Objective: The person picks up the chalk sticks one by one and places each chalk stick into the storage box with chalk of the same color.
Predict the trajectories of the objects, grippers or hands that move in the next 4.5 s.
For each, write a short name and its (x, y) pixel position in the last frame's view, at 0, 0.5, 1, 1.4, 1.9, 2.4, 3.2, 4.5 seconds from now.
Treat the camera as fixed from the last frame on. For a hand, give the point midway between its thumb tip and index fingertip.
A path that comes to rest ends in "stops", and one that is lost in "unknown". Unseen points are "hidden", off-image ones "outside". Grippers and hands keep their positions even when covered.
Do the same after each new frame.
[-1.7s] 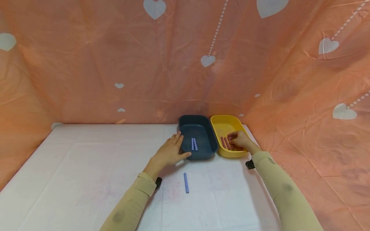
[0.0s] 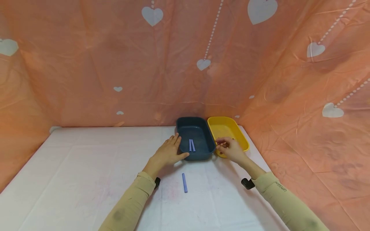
blue chalk stick: (184, 183) (184, 183) (184, 183) (184, 183) (184, 183) (184, 183) (185, 183) (194, 161)
right hand: (214, 145) (204, 158) (193, 171) (185, 176) (180, 179) (180, 180) (180, 179) (191, 156)

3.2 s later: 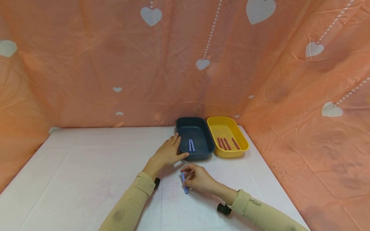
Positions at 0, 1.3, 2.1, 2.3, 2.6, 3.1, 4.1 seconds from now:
blue chalk stick: (184, 184) (194, 161) (197, 143) stops
right hand: (180, 179) (191, 156) (194, 139) (193, 138) (192, 138) stops

